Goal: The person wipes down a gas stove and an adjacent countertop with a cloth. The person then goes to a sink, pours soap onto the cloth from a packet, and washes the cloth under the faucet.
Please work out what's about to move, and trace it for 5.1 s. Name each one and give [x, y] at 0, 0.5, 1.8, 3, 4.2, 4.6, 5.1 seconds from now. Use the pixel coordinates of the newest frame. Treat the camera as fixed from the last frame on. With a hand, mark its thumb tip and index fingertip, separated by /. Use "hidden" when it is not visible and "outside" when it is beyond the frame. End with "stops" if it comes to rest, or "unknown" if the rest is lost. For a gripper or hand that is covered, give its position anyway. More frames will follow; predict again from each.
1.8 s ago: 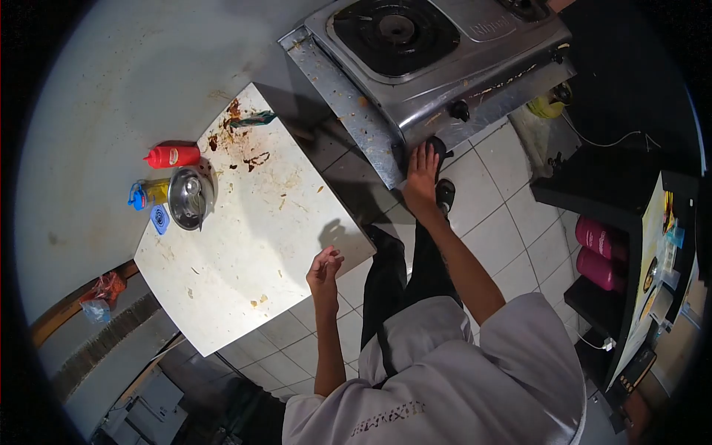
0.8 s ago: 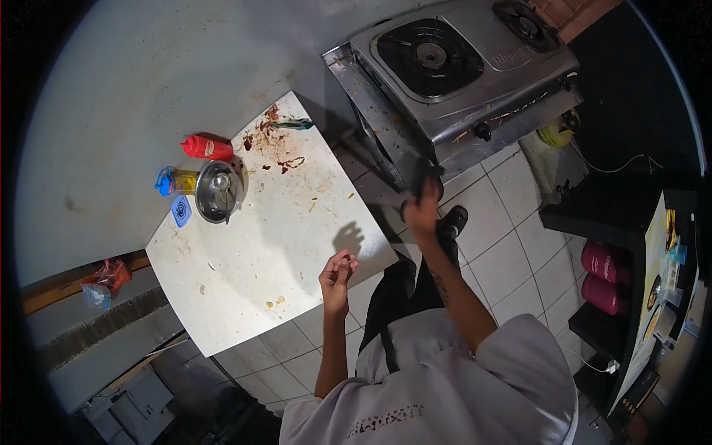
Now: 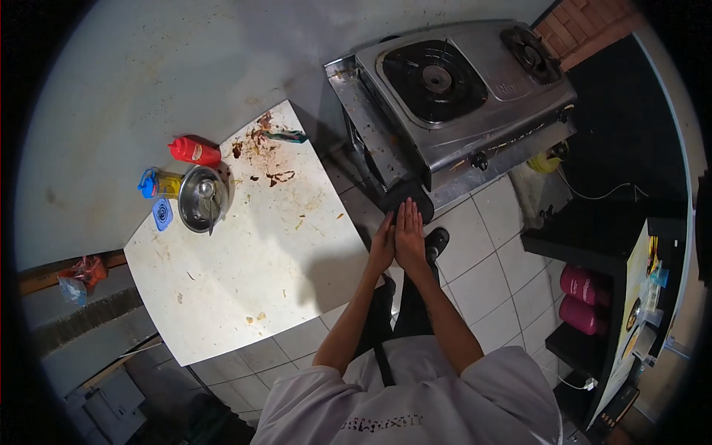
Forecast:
dark cleaning cloth: [408, 201] [401, 184] [365, 118] [331, 84] [334, 85] [333, 84] [345, 110]
left hand: [393, 227]/[392, 212] [391, 203]/[386, 194] [357, 129]/[350, 130] [332, 88]/[325, 91] [332, 95]/[326, 100] [331, 87]/[323, 92] [339, 116]/[335, 119]
right hand: [397, 228]/[405, 204] [389, 207]/[401, 180] [356, 135]/[366, 109] [328, 98]/[340, 74] [326, 96]/[333, 74] [327, 98]/[339, 75] [337, 125]/[343, 105]

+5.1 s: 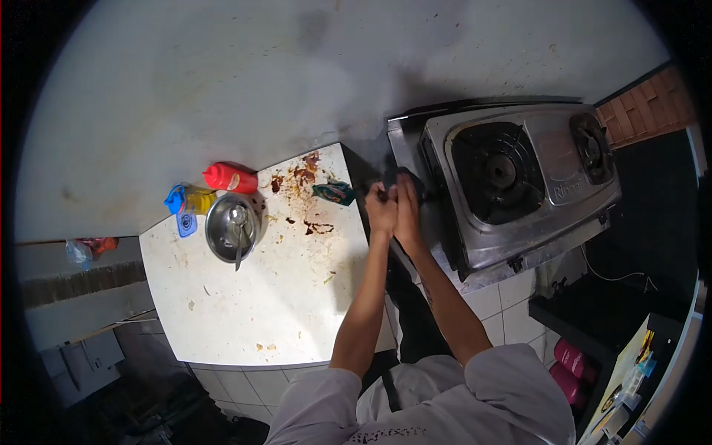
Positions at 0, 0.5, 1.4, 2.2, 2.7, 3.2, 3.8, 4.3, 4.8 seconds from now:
dark cleaning cloth: [402, 182] [414, 332] [388, 357] [370, 332] [371, 319] [375, 317] [370, 308] [366, 301] [362, 299]
teal soap packet: [334, 192] [334, 192] [334, 192] [334, 192] [334, 192] [338, 192] [274, 207] [230, 301] [244, 305]
left hand: [394, 188]/[388, 189] [408, 352]/[413, 336] [372, 370]/[365, 367] [339, 336]/[335, 329] [297, 248]/[295, 233] [327, 200]/[331, 196] [254, 231]/[249, 218] [223, 318]/[215, 316] [234, 324]/[229, 321]
right hand: [390, 198]/[401, 177] [396, 341]/[413, 315] [397, 349]/[406, 338] [350, 343]/[371, 328] [348, 310]/[375, 309] [348, 312]/[375, 308] unknown

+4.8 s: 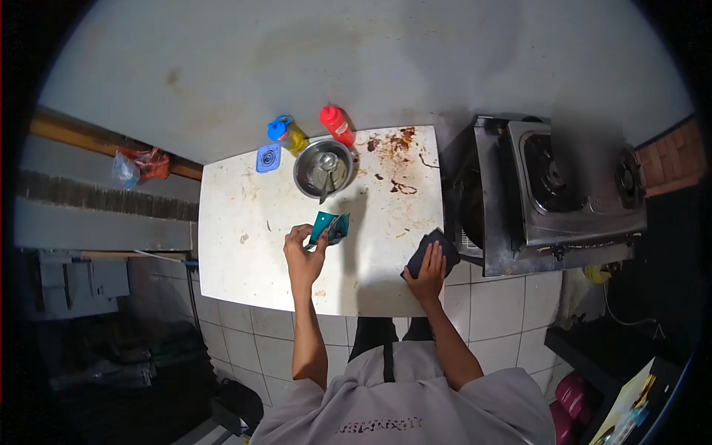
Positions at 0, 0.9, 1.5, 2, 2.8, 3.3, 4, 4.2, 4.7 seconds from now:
dark cleaning cloth: [433, 254] [431, 220] [425, 239] [424, 234] [422, 234] [423, 234] [423, 235] [423, 236] [428, 229]
teal soap packet: [329, 228] [325, 235] [284, 227] [260, 166] [263, 151] stops
left hand: [323, 235]/[318, 233] [324, 236]/[319, 234] [271, 230]/[263, 231] [249, 169]/[243, 166] [254, 152]/[248, 145] [257, 158]/[251, 145] [256, 154]/[250, 146] [242, 162]/[239, 155] [303, 196]/[299, 194]
right hand: [409, 266]/[433, 245] [410, 227]/[421, 207] [410, 253]/[416, 235] [414, 250]/[415, 228] [409, 243]/[418, 226] [409, 243]/[422, 227] [408, 244]/[422, 227] [405, 245]/[425, 230] [413, 246]/[424, 221]

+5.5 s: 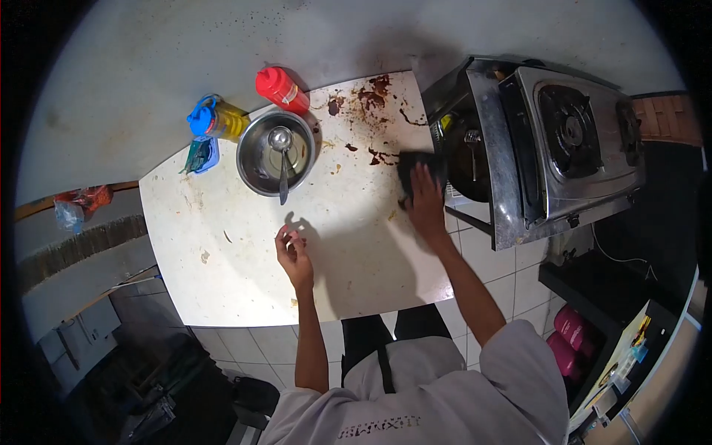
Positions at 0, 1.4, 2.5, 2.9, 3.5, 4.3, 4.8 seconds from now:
dark cleaning cloth: [422, 176] [397, 180] [374, 144] [378, 172] [373, 184] [387, 232] [388, 227]
steel bowl with ladle: [276, 154] [276, 154] [276, 154] [276, 154] [276, 154] [276, 152] [246, 199]
left hand: [296, 234]/[289, 225] [322, 246]/[304, 230] [321, 246]/[303, 231] [320, 248]/[302, 233] [321, 244]/[302, 230] [261, 188]/[255, 184] [238, 234]/[231, 230]
right hand: [405, 199]/[415, 170] [385, 204]/[384, 176] [361, 167]/[360, 141] [373, 207]/[370, 185] [361, 207]/[357, 181] [381, 266]/[378, 244] [374, 253]/[376, 224]

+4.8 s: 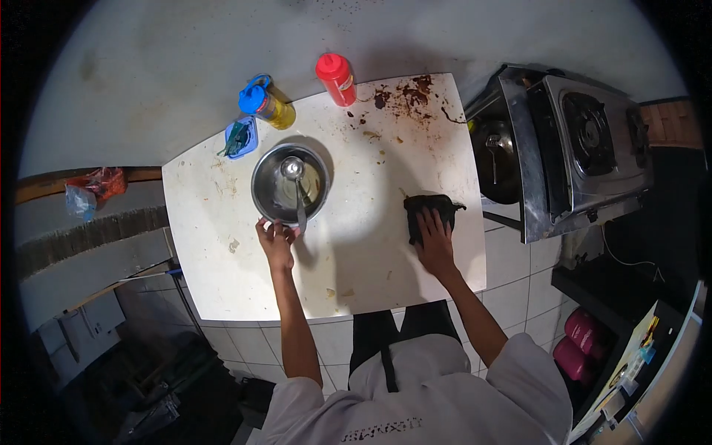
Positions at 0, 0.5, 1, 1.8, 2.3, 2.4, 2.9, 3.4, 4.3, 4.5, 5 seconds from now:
dark cleaning cloth: [431, 217] [400, 143] [378, 188] [362, 135] [362, 122] [376, 121] [396, 151] [404, 178] [356, 123] [368, 104] [377, 157]
steel bowl with ladle: [290, 184] [278, 189] [271, 186] stops
red squeeze bottle: [336, 79] [336, 79] [336, 79] [336, 79] [336, 79] [336, 79] [336, 79] [356, 72] [299, 93] stops
left hand: [279, 220]/[271, 216] [268, 224]/[262, 221] [263, 222]/[257, 220] [264, 219]/[258, 218] [263, 219]/[257, 216] [263, 219]/[257, 217] [243, 220]/[228, 215] [374, 84]/[341, 62] [320, 97]/[292, 92] [318, 98]/[291, 97] [316, 109]/[293, 105]
right hand: [416, 243]/[420, 214] [391, 167]/[390, 140] [380, 214]/[369, 192] [350, 156]/[348, 136] [349, 137]/[350, 117] [362, 136]/[365, 118] [387, 176]/[387, 152] [398, 210]/[394, 185] [347, 140]/[339, 121] [359, 121]/[354, 99] [368, 185]/[364, 161]

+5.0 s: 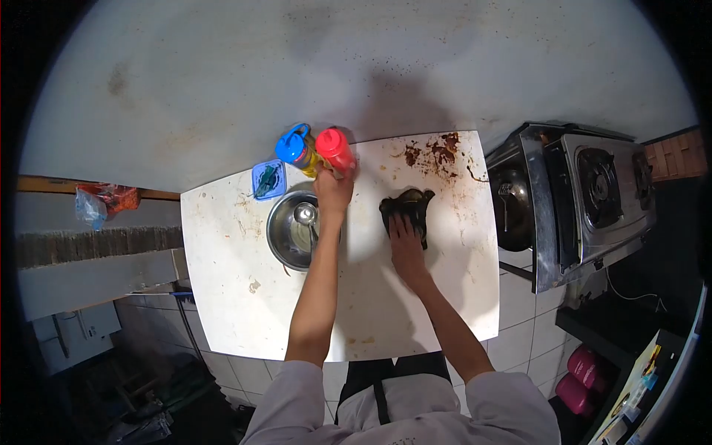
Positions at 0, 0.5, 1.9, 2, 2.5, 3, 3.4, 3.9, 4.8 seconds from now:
dark cleaning cloth: [406, 214] [400, 156] [420, 153] [424, 156] [438, 243] [435, 236] [423, 202] [415, 152] [437, 139]
left hand: [353, 164]/[330, 157] [394, 236]/[371, 217] [387, 235]/[382, 219] [388, 239]/[384, 222] [418, 260]/[421, 250] [433, 278]/[437, 249] [422, 229]/[418, 204] [409, 173]/[405, 152] [438, 160]/[436, 140]
right hand: [396, 240]/[393, 217] [387, 168]/[387, 148] [407, 166]/[408, 147] [410, 171]/[412, 152] [422, 279]/[429, 249] [430, 274]/[433, 247] [422, 233]/[420, 208] [410, 179]/[413, 156] [444, 164]/[441, 144]

